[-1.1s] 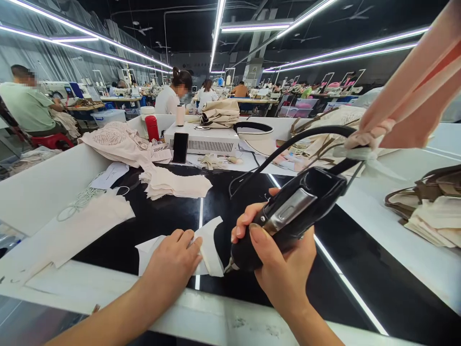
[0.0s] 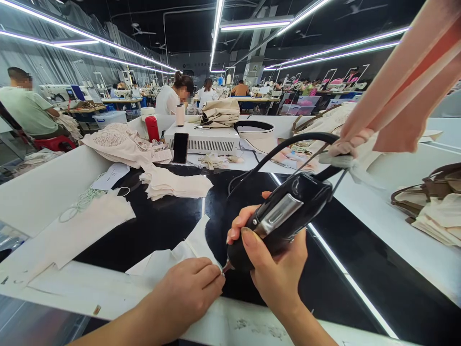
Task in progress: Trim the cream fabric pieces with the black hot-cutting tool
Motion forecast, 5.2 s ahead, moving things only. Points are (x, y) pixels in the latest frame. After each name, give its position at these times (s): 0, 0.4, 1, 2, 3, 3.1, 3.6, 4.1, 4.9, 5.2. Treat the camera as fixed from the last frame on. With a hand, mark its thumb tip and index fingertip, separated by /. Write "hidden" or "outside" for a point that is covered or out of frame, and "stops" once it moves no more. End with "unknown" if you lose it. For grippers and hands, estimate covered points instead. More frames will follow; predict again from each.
black hot-cutting tool: (281, 218) (278, 217) (261, 202) (246, 198) (251, 198) (253, 195) (244, 193) (242, 192) (242, 193) (242, 188)
cream fabric piece: (184, 254) (183, 248) (181, 251) (185, 260) (204, 275) (204, 275) (205, 274) (208, 278) (201, 281) (200, 281)
left hand: (220, 283)/(225, 281) (215, 278)/(219, 272) (214, 280)/(221, 272) (224, 308)/(223, 275) (209, 278)/(215, 266) (209, 278)/(215, 267) (208, 278)/(214, 266) (212, 270)/(214, 261) (199, 260)/(207, 252) (200, 263)/(208, 253)
right hand: (238, 221)/(262, 213) (239, 222)/(260, 213) (237, 208)/(257, 194) (230, 205)/(246, 198) (235, 209)/(256, 190) (235, 206)/(256, 189) (228, 202)/(245, 196) (224, 201)/(243, 195) (226, 203)/(245, 194) (225, 198)/(244, 191)

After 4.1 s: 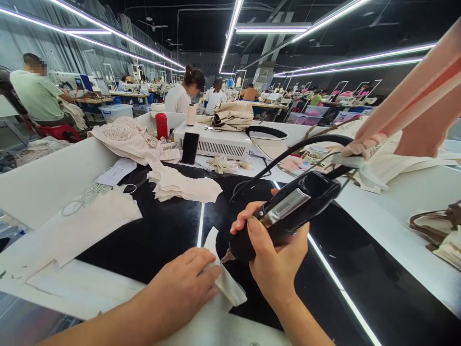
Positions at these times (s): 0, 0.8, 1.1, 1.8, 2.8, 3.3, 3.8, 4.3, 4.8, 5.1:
black hot-cutting tool: (285, 211) (285, 213) (285, 207) (262, 196) (318, 199) (288, 180) stops
cream fabric piece: (215, 290) (205, 292) (204, 292) (204, 289) (197, 305) (214, 267) (181, 247) (183, 163) (187, 180) (189, 183)
left hand: (220, 282)/(222, 272) (205, 268)/(213, 261) (206, 272)/(213, 262) (208, 273)/(216, 262) (223, 267)/(222, 265) (214, 241)/(215, 241) (174, 226)/(165, 221) (169, 165)/(172, 167) (164, 184)/(173, 185) (148, 178)/(151, 177)
right hand: (243, 213)/(266, 207) (245, 215)/(267, 207) (245, 209)/(267, 203) (236, 199)/(256, 196) (262, 203)/(286, 184) unknown

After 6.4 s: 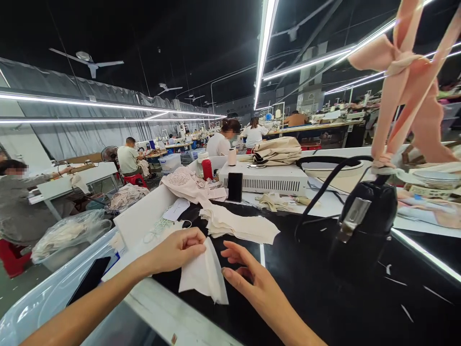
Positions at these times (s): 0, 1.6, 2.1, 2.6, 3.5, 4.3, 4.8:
black hot-cutting tool: (364, 221) (364, 221) (364, 221) (364, 221) (346, 235) (347, 240) (347, 239)
cream fabric piece: (204, 273) (217, 309) (245, 345) outside outside outside outside
left hand: (209, 246)/(199, 250) (195, 271)/(207, 277) (257, 297)/(249, 302) outside outside outside outside
right hand: (222, 266)/(218, 247) (266, 298)/(247, 295) unknown

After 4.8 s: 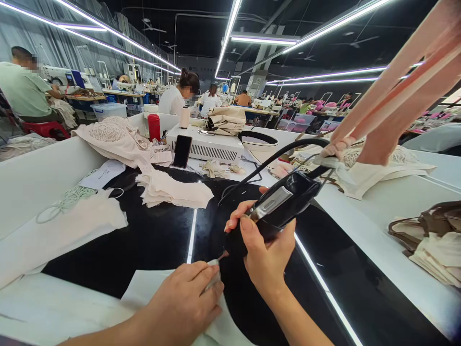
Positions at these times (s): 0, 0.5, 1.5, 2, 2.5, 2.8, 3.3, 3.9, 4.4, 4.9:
black hot-cutting tool: (277, 207) (279, 206) (270, 209) (274, 207) (312, 234) (307, 238) (304, 241) (301, 236) (305, 237) (297, 236)
cream fabric piece: (180, 298) (179, 298) (179, 299) (178, 298) (155, 263) (155, 267) (151, 266) (147, 264) stops
left hand: (226, 297)/(222, 282) (225, 296)/(221, 282) (225, 296)/(220, 283) (220, 293)/(217, 279) (192, 271)/(200, 264) (214, 293)/(216, 295) (210, 283)/(205, 304) (215, 281)/(211, 294) (212, 279)/(207, 294) (210, 279)/(207, 294)
right hand: (237, 211)/(256, 206) (239, 212)/(260, 197) (233, 212)/(252, 198) (231, 212)/(252, 205) (253, 228)/(280, 211) (248, 233)/(274, 220) (244, 235)/(270, 231) (240, 236)/(259, 232) (243, 234)/(263, 230) (237, 231)/(257, 226)

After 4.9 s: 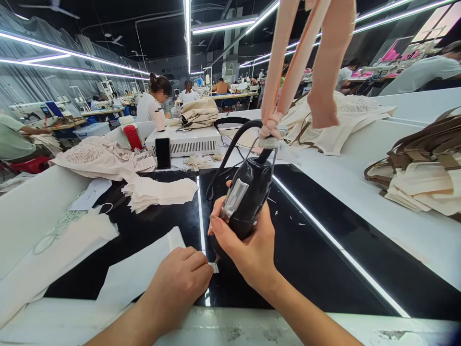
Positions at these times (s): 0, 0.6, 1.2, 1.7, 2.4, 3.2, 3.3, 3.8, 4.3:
black hot-cutting tool: (243, 201) (247, 205) (255, 207) (243, 196) (248, 193) (240, 203) (237, 204) (255, 207) (251, 203)
cream fabric piece: (144, 266) (146, 265) (148, 259) (151, 263) (154, 262) (151, 264) stops
left hand: (205, 264)/(207, 279) (208, 265)/(208, 277) (198, 264)/(198, 271) (203, 263)/(202, 270) (203, 263)/(202, 271) (203, 264)/(202, 270) (202, 264)/(202, 270) (201, 263)/(202, 271) (199, 262)/(202, 266)
right hand: (208, 212)/(225, 203) (214, 218)/(228, 210) (216, 219)/(235, 203) (208, 206)/(227, 183) (211, 206)/(230, 183) (204, 216)/(221, 192) (204, 216)/(221, 192) (215, 215)/(235, 191) (215, 213)/(234, 190)

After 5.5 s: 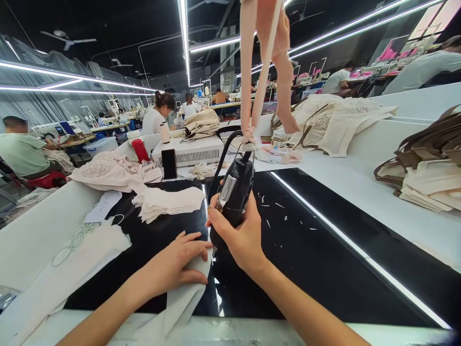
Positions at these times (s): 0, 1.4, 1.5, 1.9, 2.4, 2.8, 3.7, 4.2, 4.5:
black hot-cutting tool: (233, 195) (223, 210) (222, 210) (235, 200) (237, 204) (250, 214) (218, 183) (213, 185) (218, 185)
cream fabric piece: (186, 293) (180, 299) (181, 299) (194, 281) (191, 275) (194, 275) (195, 279) stops
left hand: (204, 283)/(205, 265) (204, 292)/(208, 267) (205, 291)/(209, 267) (189, 278)/(192, 279) (179, 258)/(194, 261) (191, 247)/(200, 250) (195, 255)/(203, 256) stops
right hand: (207, 207)/(220, 200) (196, 223)/(207, 210) (197, 222)/(207, 211) (206, 211)/(219, 203) (207, 214)/(220, 208) (217, 222)/(231, 200) (194, 193)/(210, 180) (190, 194)/(204, 181) (194, 194)/(209, 181)

